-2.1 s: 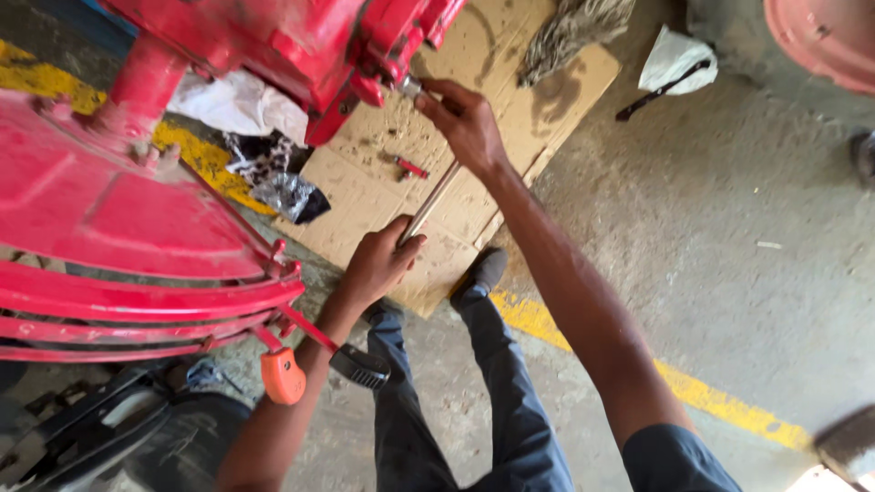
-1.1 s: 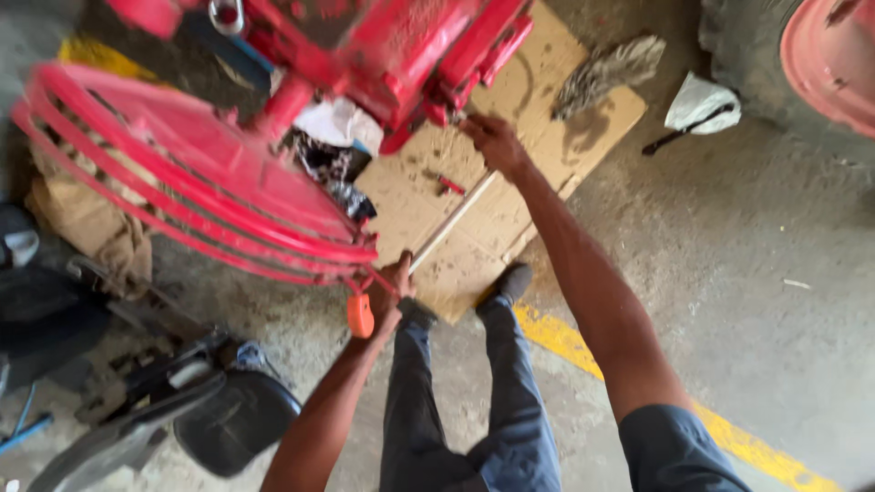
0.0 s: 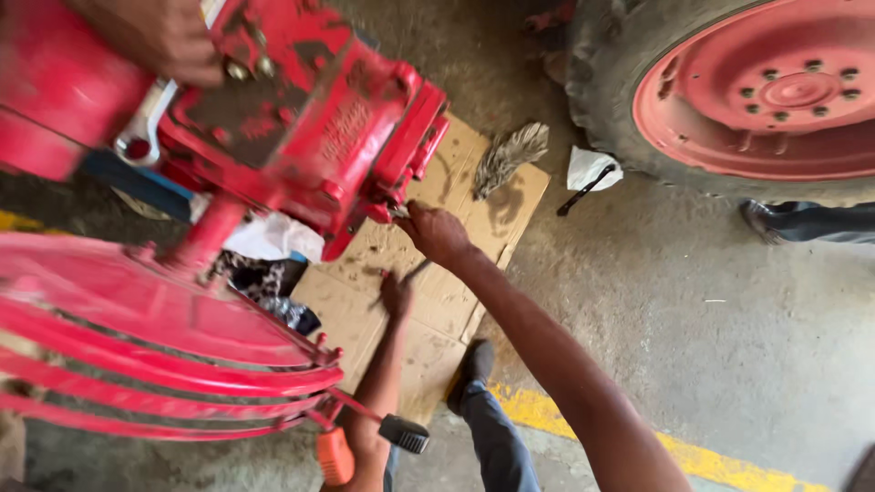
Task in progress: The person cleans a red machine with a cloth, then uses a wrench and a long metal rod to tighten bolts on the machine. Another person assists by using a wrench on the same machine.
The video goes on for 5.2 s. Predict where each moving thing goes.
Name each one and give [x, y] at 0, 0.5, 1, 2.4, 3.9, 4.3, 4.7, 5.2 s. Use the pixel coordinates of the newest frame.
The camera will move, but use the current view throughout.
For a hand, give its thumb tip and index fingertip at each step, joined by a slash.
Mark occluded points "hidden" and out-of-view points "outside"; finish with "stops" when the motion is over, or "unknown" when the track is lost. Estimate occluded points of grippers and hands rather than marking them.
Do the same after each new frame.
long L-shaped steel wrench bar: [407, 277] [444, 226] [415, 310] [411, 276] [419, 292] [411, 292] [431, 231] [445, 273]
short chrome socket: [399, 212] [398, 218] [393, 212] [399, 212] [415, 189] [414, 188] [416, 181] [436, 175]
left hand: [420, 247]/[408, 256] [456, 212]/[445, 219] [426, 313]/[412, 310] [411, 263]/[394, 262] [415, 316]/[408, 307] [403, 314]/[391, 324] [432, 205]/[398, 203] [435, 288]/[431, 284]
right hand: [385, 212]/[402, 207] [403, 228]/[405, 200] [394, 217]/[395, 222] [387, 222]/[391, 219] [423, 186]/[408, 179] [419, 186]/[408, 180] [416, 181]/[411, 165] [455, 189]/[446, 176]

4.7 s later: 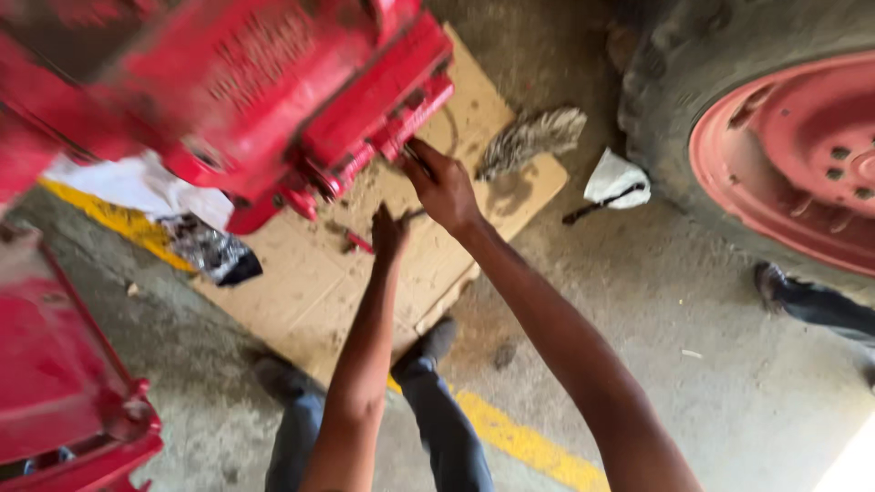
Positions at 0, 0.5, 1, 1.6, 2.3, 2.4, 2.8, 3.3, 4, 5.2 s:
long L-shaped steel wrench bar: [407, 216] [408, 275] [377, 290] [360, 290] [355, 291] [353, 292] [363, 278] [410, 216] [556, 116] [426, 259]
short chrome socket: [403, 148] [430, 149] [397, 115] [391, 111] [389, 120] [387, 120] [389, 121] [390, 128] [380, 133] [393, 107]
left hand: [420, 180]/[378, 164] [395, 283]/[392, 276] [356, 322]/[338, 333] [344, 295]/[325, 307] [330, 278]/[317, 307] [329, 281]/[316, 310] [333, 266]/[323, 293] [421, 166]/[409, 179] [585, 44]/[612, 27] [406, 132]/[426, 121]
right hand: [401, 149]/[402, 124] [449, 176]/[444, 152] [418, 132]/[408, 139] [398, 116]/[384, 140] [397, 118]/[392, 154] [393, 119]/[388, 155] [394, 115]/[388, 147] [399, 146]/[417, 153] [618, 74]/[632, 42] [460, 275]/[431, 279]

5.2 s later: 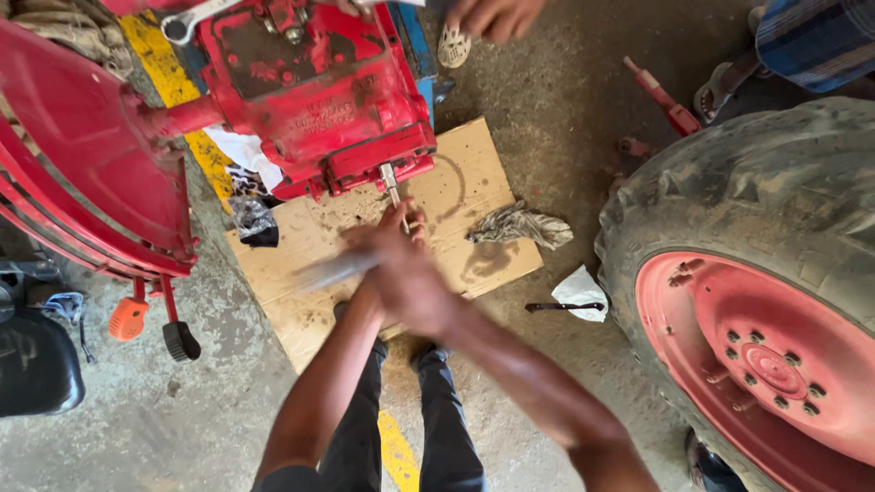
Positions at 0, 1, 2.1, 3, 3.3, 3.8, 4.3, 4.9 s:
long L-shaped steel wrench bar: [372, 257] [380, 261] [379, 253] [429, 226] [412, 239] [382, 261] [403, 249] [396, 233]
short chrome socket: [388, 175] [399, 187] [427, 167] [433, 182] [428, 179] [437, 176] [452, 156] [459, 144]
left hand: [403, 190]/[419, 189] [377, 295]/[362, 268] [381, 264]/[363, 262] [440, 216]/[432, 219] [469, 208]/[472, 208] [367, 277]/[349, 277] [378, 266]/[359, 273] [347, 255]/[342, 242]
right hand: [370, 260]/[351, 251] [392, 189]/[389, 180] [429, 175]/[419, 183] [430, 197]/[441, 194] [426, 201]/[440, 185] [439, 185]/[435, 190] [452, 159]/[449, 174] [459, 147]/[454, 162]

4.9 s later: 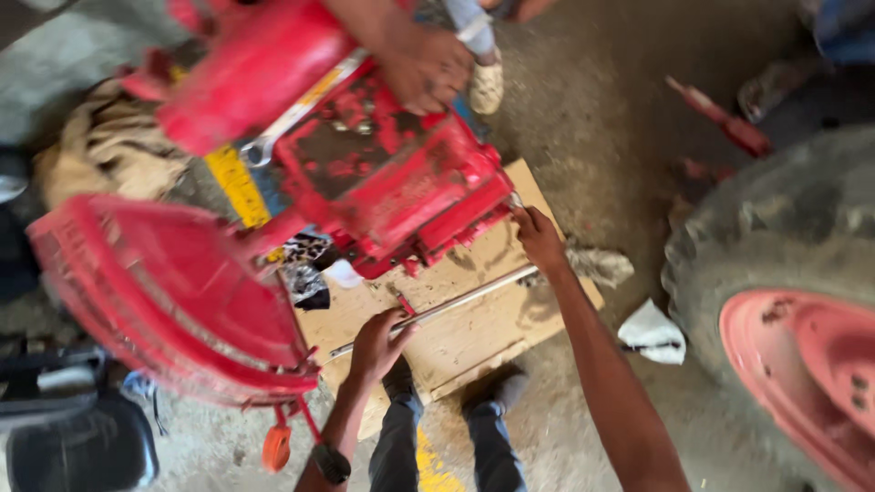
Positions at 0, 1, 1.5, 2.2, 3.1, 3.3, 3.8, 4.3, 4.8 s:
long L-shaped steel wrench bar: [458, 301] [446, 311] [437, 320] [432, 316] [428, 316] [428, 316] [428, 316] [429, 319] [465, 295]
short chrome socket: [514, 201] [518, 217] [494, 229] [485, 220] [486, 220] [486, 220] [487, 222] [488, 228] [489, 236]
left hand: [410, 329]/[403, 315] [123, 334]/[172, 339] [59, 313]/[89, 307] [372, 353]/[356, 319] [402, 334]/[385, 322] [400, 333]/[382, 324] [392, 322]/[381, 326] [396, 320]/[381, 333] [469, 281]/[456, 269]
right hand: [515, 205]/[509, 219] [521, 217]/[512, 228] [497, 227]/[489, 236] [485, 220]/[478, 234] [486, 220]/[479, 236] [484, 219]/[478, 235] [486, 221]/[481, 242] [485, 228]/[483, 248] [482, 240]/[495, 247]

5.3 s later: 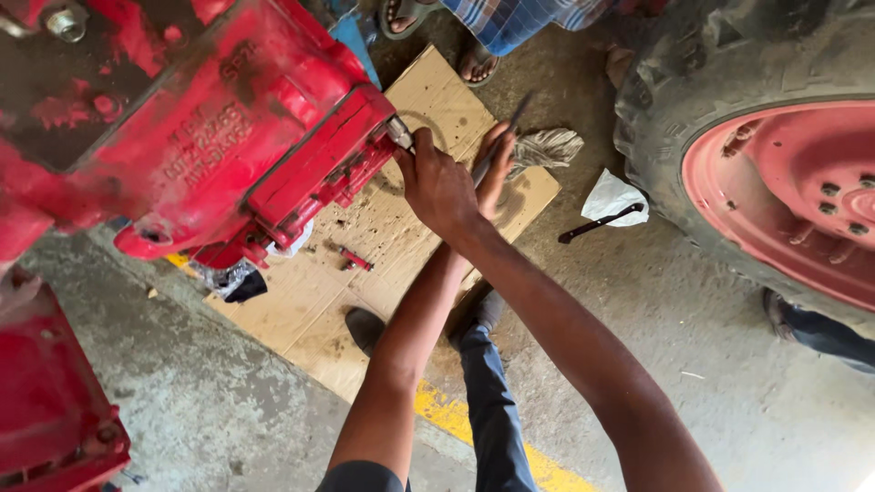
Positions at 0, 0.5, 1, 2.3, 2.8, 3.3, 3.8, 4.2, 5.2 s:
long L-shaped steel wrench bar: [484, 164] [458, 237] [381, 274] [367, 270] [413, 198] [402, 269] [330, 328] [327, 316] [498, 142]
short chrome socket: [398, 131] [450, 151] [394, 153] hidden [402, 151] [395, 194] [355, 197] [355, 190] [344, 186]
left hand: [473, 125]/[493, 97] [481, 219]/[469, 223] [393, 279]/[381, 269] [354, 287]/[337, 299] [427, 181]/[417, 190] [412, 261]/[409, 257] [331, 344]/[320, 333] [337, 324]/[321, 326] [438, 143]/[470, 132]
right hand: [385, 137]/[409, 130] [434, 150]/[447, 153] [395, 148]/[381, 149] [392, 127]/[385, 143] [388, 148]/[390, 129] [392, 198]/[390, 169] [364, 190]/[356, 194] [357, 181]/[345, 184] [421, 213]/[404, 182]

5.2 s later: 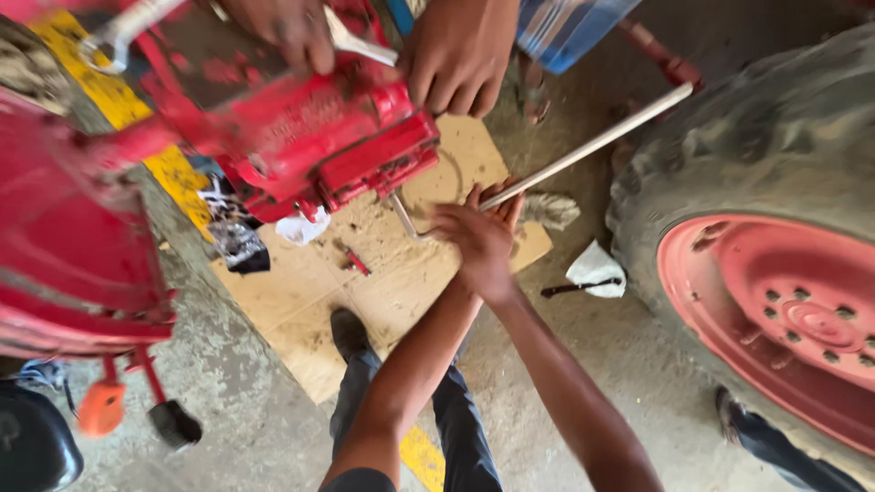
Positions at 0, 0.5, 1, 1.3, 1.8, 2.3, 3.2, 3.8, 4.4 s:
long L-shaped steel wrench bar: [517, 189] [393, 256] [413, 264] [511, 365] [626, 356] [502, 489] outside outside outside
short chrome socket: [390, 191] [389, 187] [410, 265] [423, 314] [447, 399] outside outside outside outside
left hand: [471, 178]/[497, 176] [399, 197]/[417, 198] [424, 234]/[443, 229] [435, 309]/[445, 330] [421, 368]/[441, 366] [325, 491]/[353, 472] outside outside outside
right hand: [449, 222]/[442, 196] [378, 262]/[356, 240] [378, 234]/[380, 234] [505, 308]/[485, 296] [651, 431]/[601, 408] outside outside outside outside

